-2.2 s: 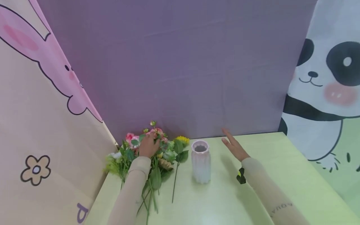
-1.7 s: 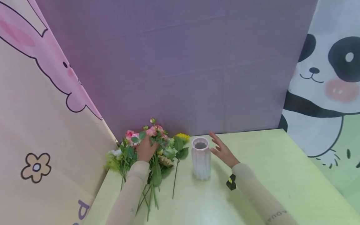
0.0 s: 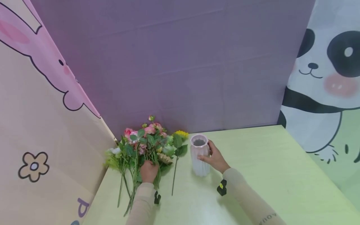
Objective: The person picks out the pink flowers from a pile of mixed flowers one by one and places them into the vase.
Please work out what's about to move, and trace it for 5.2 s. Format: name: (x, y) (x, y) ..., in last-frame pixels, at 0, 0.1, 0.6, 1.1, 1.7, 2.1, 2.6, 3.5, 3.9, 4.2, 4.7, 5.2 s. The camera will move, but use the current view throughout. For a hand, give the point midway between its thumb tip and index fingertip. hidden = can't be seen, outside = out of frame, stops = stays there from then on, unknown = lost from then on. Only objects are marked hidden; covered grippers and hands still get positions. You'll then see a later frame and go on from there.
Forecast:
coral-pink flower stem with two blooms and a bud: (152, 139) (152, 139) (152, 139) (153, 138) (154, 135) (154, 134) (156, 130) (165, 122) (172, 118) (178, 118) (194, 118) (198, 118)
left hand: (157, 165) (157, 166) (158, 167) (159, 165) (159, 162) (159, 161) (160, 157) (170, 152) (177, 151) (182, 151) (194, 153) (198, 153)
right hand: (201, 148) (201, 148) (201, 148) (201, 148) (201, 148) (201, 148) (201, 148) (208, 142) (208, 141) (202, 146) (197, 142) (196, 140)

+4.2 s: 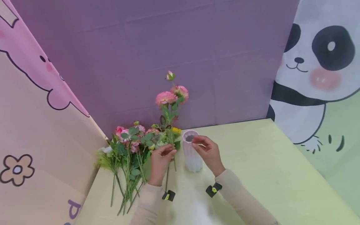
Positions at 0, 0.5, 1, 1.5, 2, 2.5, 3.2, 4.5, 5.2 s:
coral-pink flower stem with two blooms and a bud: (169, 114) (184, 113) (189, 114) (190, 114) (191, 113) (195, 107) (213, 97) (220, 91) (210, 101)
left hand: (175, 147) (187, 149) (191, 150) (192, 149) (192, 149) (183, 150) (170, 159) (167, 167) (166, 167)
right hand: (194, 142) (189, 138) (189, 136) (190, 136) (191, 134) (193, 129) (206, 118) (211, 109) (203, 120)

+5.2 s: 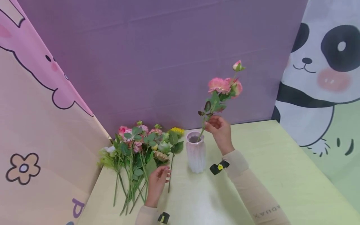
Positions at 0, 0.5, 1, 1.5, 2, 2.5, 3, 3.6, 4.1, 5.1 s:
coral-pink flower stem with two blooms and a bud: (215, 102) (208, 108) (205, 112) (203, 114) (204, 116) (203, 118) (200, 125) (198, 128) stops
left hand: (169, 168) (170, 168) (170, 170) (170, 171) (171, 170) (168, 170) (163, 168) (153, 167) (145, 167) (131, 174)
right hand: (208, 121) (204, 128) (201, 131) (201, 131) (202, 131) (203, 131) (205, 132) (208, 134) (212, 140) (215, 151)

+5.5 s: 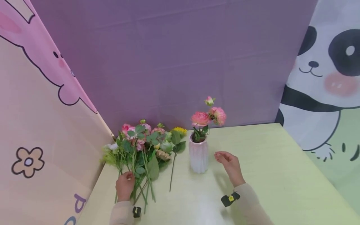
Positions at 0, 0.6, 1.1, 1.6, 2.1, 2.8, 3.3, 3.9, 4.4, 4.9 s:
pale pink flower stem with green and red leaves: (135, 141) (136, 139) (138, 137) (140, 135) (143, 128) (159, 123) (171, 124) (178, 124) stops
left hand: (134, 174) (139, 172) (141, 171) (145, 169) (151, 165) (167, 163) (178, 165) (185, 167) (188, 167) (189, 167)
right hand: (217, 154) (219, 156) (220, 156) (219, 157) (217, 158) (209, 160) (201, 160) (188, 158) (185, 154) (185, 154)

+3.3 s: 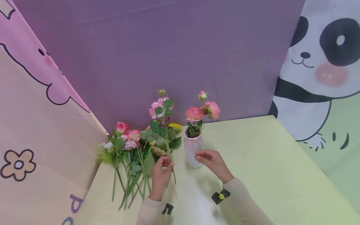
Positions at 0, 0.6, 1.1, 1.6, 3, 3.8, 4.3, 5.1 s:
pale pink flower stem with green and red leaves: (165, 121) (172, 121) (173, 121) (174, 121) (175, 119) (173, 108) (159, 101) (161, 83)
left hand: (174, 161) (181, 163) (183, 163) (184, 163) (186, 162) (173, 162) (172, 164) (172, 165)
right hand: (196, 156) (183, 154) (180, 150) (180, 150) (181, 150) (182, 137) (178, 126) (178, 110)

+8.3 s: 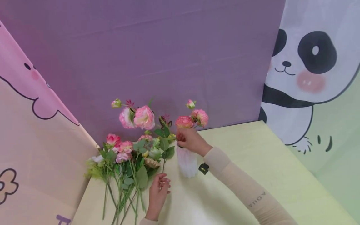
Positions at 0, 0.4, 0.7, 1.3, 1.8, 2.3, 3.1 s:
left hand: (169, 177) (169, 178) (169, 178) (169, 178) (162, 177) (150, 176) (137, 178)
right hand: (178, 142) (179, 144) (180, 144) (176, 143) (176, 142) (183, 143) (201, 150)

